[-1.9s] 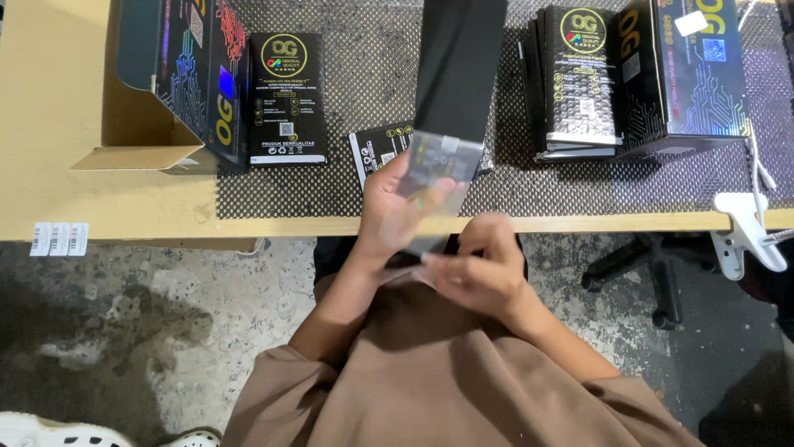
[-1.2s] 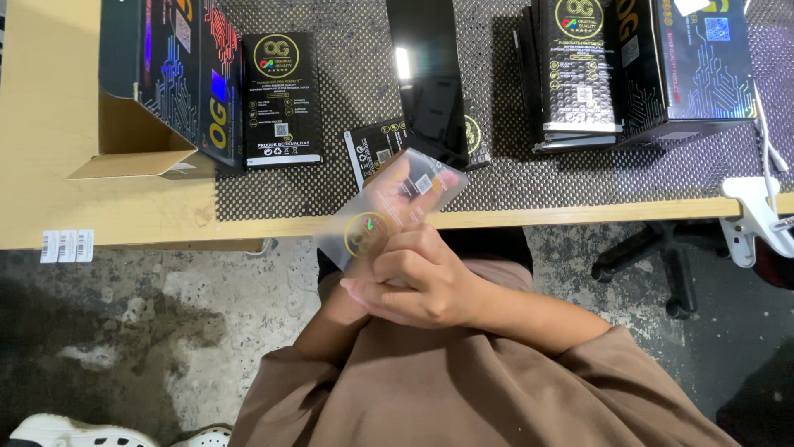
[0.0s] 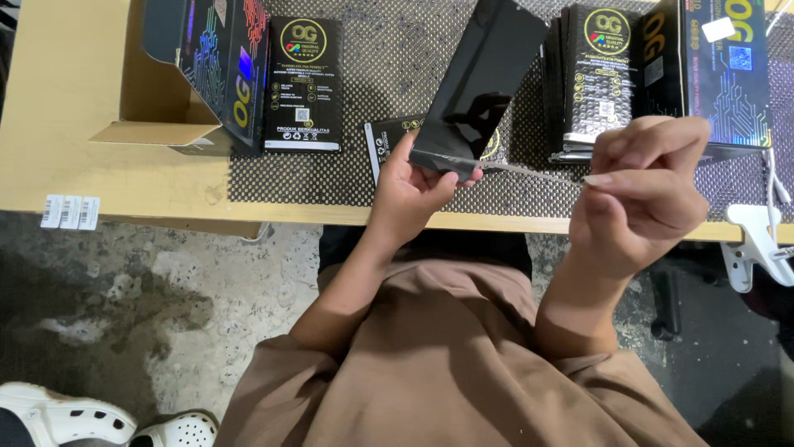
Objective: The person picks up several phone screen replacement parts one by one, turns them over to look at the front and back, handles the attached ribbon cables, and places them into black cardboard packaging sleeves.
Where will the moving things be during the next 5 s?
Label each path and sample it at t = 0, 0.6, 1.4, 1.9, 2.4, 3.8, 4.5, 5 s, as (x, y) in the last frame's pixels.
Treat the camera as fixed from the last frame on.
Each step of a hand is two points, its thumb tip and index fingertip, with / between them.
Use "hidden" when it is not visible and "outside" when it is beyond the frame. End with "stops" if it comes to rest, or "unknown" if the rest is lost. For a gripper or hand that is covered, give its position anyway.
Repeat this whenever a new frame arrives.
phone screen with orange ribbon cable: (479, 84) (498, 93) (490, 92) (480, 96) (485, 98) (489, 95) (496, 104) (498, 107)
clear protective film with OG logo: (502, 170) (498, 93) (452, 161) (514, 212) (540, 209) (514, 178) (527, 120) (526, 140)
left hand: (455, 172)/(454, 146) (465, 188)/(459, 147) (474, 194)/(457, 143) (460, 183)/(457, 144) (467, 194)/(461, 146) (462, 182)/(457, 162) (459, 180)/(471, 156) (453, 177)/(466, 153)
right hand: (599, 191)/(596, 183) (589, 92)/(618, 44) (441, 205)/(449, 229) (618, 255)/(607, 247) (656, 214)/(643, 217) (619, 219)/(619, 207) (630, 71)/(629, 81) (639, 119)/(639, 128)

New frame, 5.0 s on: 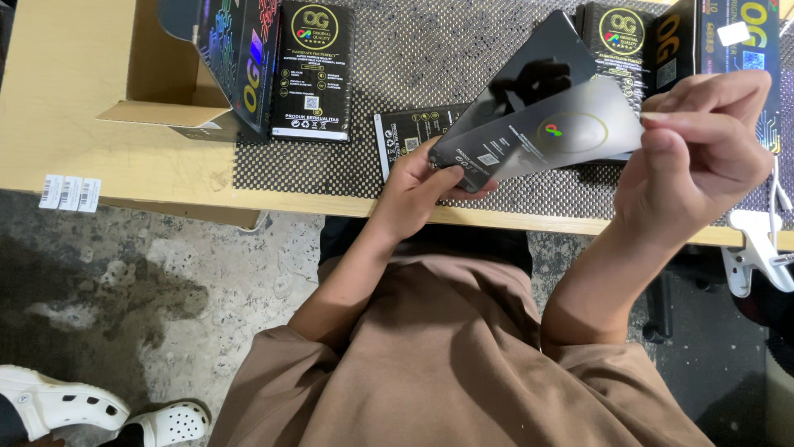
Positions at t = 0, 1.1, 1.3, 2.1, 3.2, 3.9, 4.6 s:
phone screen with orange ribbon cable: (512, 99) (517, 112) (510, 110) (515, 96) (522, 94) (513, 93) (484, 73)
clear protective film with OG logo: (540, 134) (529, 116) (513, 110) (515, 96) (522, 94) (513, 93) (484, 73)
left hand: (463, 170)/(477, 146) (465, 176)/(483, 157) (452, 166)/(473, 155) (443, 159)/(470, 127) (463, 171)/(477, 140) (462, 166)/(476, 136) (468, 159)/(473, 127)
right hand: (658, 115)/(656, 125) (624, 63)/(628, 55) (680, 64)/(670, 86) (538, 146)/(537, 94) (497, 146)/(491, 142) (547, 123)/(505, 146) (506, 140)/(484, 144)

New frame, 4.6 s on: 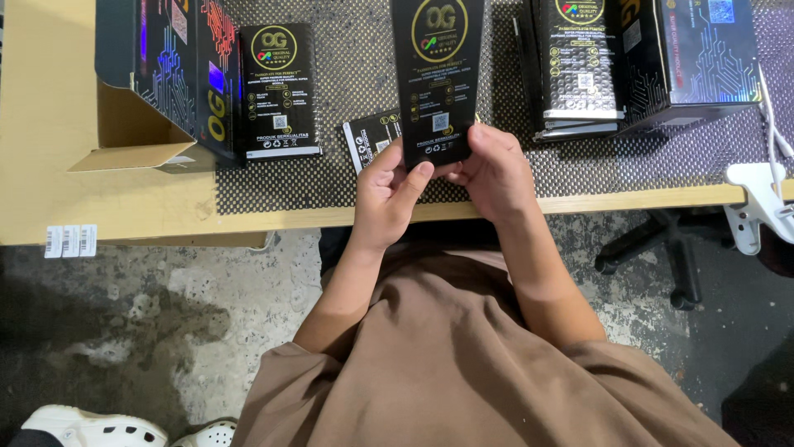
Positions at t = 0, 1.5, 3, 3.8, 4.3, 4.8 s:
phone screen with orange ribbon cable: (437, 72) (377, 97) (360, 110) (386, 114) (430, 126) (424, 135)
white barcode sticker: (88, 240) (88, 240) (88, 240) (145, 291) (428, 117) (424, 120)
left hand: (431, 160)/(432, 128) (367, 147)/(401, 106) (387, 186)/(358, 89) (366, 124)/(419, 110) (418, 162)/(422, 119) (414, 163)/(420, 115)
right hand: (473, 134)/(452, 141) (405, 218)/(416, 164) (55, 320)/(46, 278) (116, 342)/(99, 317) (417, 120)/(429, 107) (398, 130)/(419, 112)

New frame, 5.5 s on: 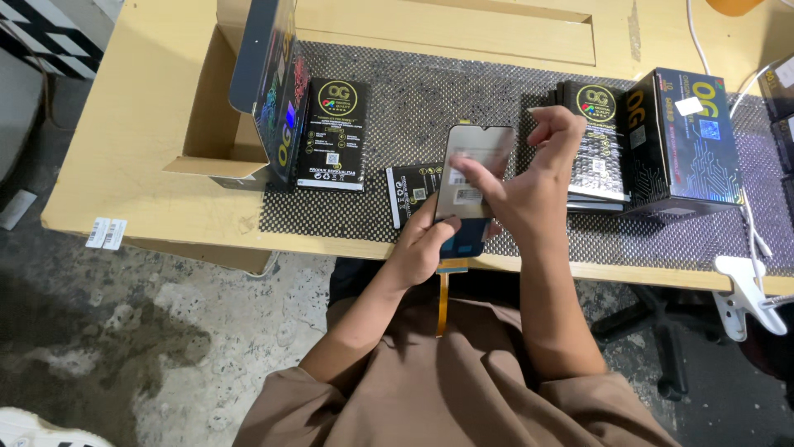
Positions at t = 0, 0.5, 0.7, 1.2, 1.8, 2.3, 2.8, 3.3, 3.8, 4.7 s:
phone screen with orange ribbon cable: (471, 190) (445, 179) (452, 173) (513, 184) (596, 222) (615, 213) (551, 199) hidden hidden hidden
clear protective film with OG logo: hidden hidden hidden hidden (596, 222) (615, 213) (551, 199) hidden hidden hidden
black OG packaging sleeve: (417, 194) (417, 194) (417, 194) (417, 194) (453, 194) (465, 227) (494, 221) (503, 188) (564, 154) (594, 139)
white barcode sticker: (465, 171) (437, 160) (445, 154) hidden hidden hidden hidden hidden hidden hidden
left hand: (456, 219)/(470, 186) (427, 212)/(462, 175) (434, 214)/(464, 169) (474, 256)/(506, 176) (491, 227)/(488, 161) (490, 269)/(513, 190) (525, 254)/(517, 159) (535, 226)/(486, 126) (500, 202)/(489, 189) (399, 191)/(369, 146)
right hand: (459, 158)/(542, 111) (498, 252)/(502, 239) (504, 319)/(494, 299) (515, 277)/(521, 203) (578, 248)/(573, 224) (592, 239)/(599, 218) (553, 222)/(543, 205) (494, 275)/(518, 190) (615, 206)/(646, 152) (589, 166)/(611, 139)

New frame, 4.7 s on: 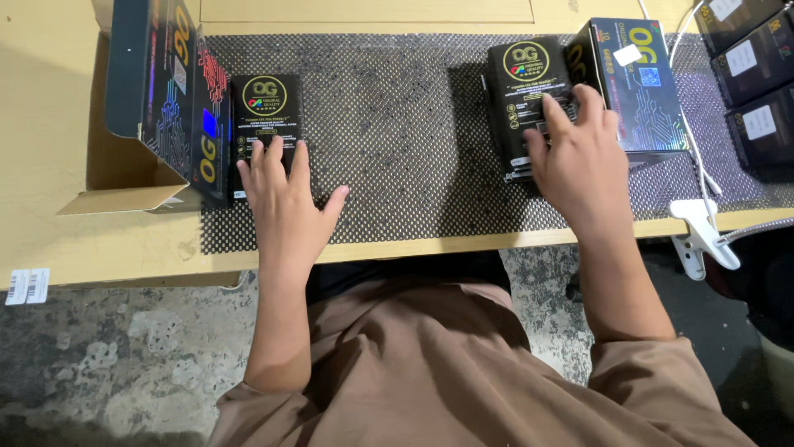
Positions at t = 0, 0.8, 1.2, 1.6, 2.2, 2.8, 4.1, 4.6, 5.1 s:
phone screen with orange ribbon cable: hidden hidden hidden hidden (501, 198) (514, 214) (413, 110) (409, 109) (403, 107)
black OG packaging sleeve: (267, 134) (304, 155) (405, 190) (430, 194) (394, 187) (342, 183) stops
phone screen with orange ribbon cable: hidden hidden hidden hidden (509, 197) (514, 214) (413, 110) (409, 109) (403, 107)
left hand: (342, 189)/(300, 147) (329, 182)/(296, 153) (399, 222)/(408, 146) (414, 222)/(432, 151) (382, 223)/(393, 145) (428, 219)/(461, 194) (406, 154)/(415, 123) (409, 157)/(417, 127) (403, 156)/(410, 122)
right hand: (531, 134)/(549, 102) (484, 187)/(490, 167) (467, 199)/(477, 180) (510, 189)/(512, 188) (547, 208)/(540, 212) (566, 169)/(572, 209) (422, 189)/(424, 189) stops

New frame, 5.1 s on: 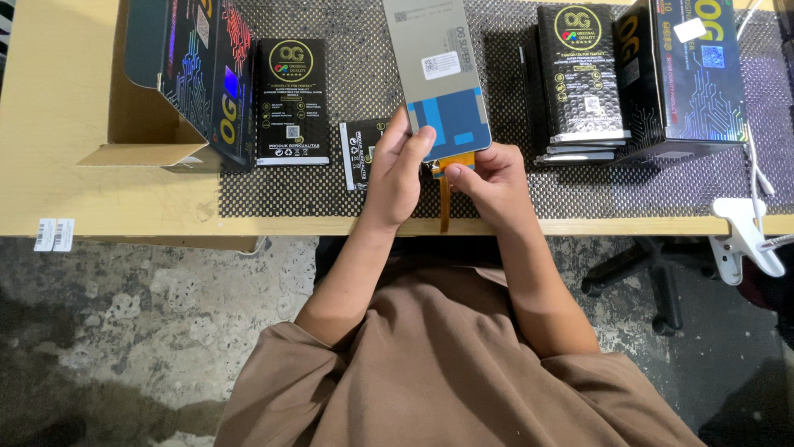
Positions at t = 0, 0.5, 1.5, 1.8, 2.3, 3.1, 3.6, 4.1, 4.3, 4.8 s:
phone screen with orange ribbon cable: (437, 75) (434, 74) (428, 73) (407, 70) (397, 68) (436, 100) (450, 107) (452, 109) (455, 113) (469, 112)
phone screen with orange ribbon cable: (437, 75) (434, 74) (428, 73) (407, 70) (397, 68) (436, 100) (450, 107) (452, 109) (455, 113) (469, 112)
left hand: (434, 127)/(444, 91) (428, 129)/(433, 85) (426, 127)/(419, 75) (408, 124)/(411, 76) (398, 116)/(411, 79) (427, 155)/(443, 114) (431, 163)/(456, 125) (430, 184)/(453, 122) (458, 208)/(452, 132) (458, 200)/(459, 135)
right hand: (448, 167)/(448, 169) (465, 162)/(450, 178) (429, 173)/(431, 177) (428, 196)/(431, 205) (443, 247)/(439, 248) (461, 241)/(480, 227) (464, 241)/(499, 228) (470, 232)/(499, 223) (481, 194)/(510, 141) (487, 86)/(497, 103)

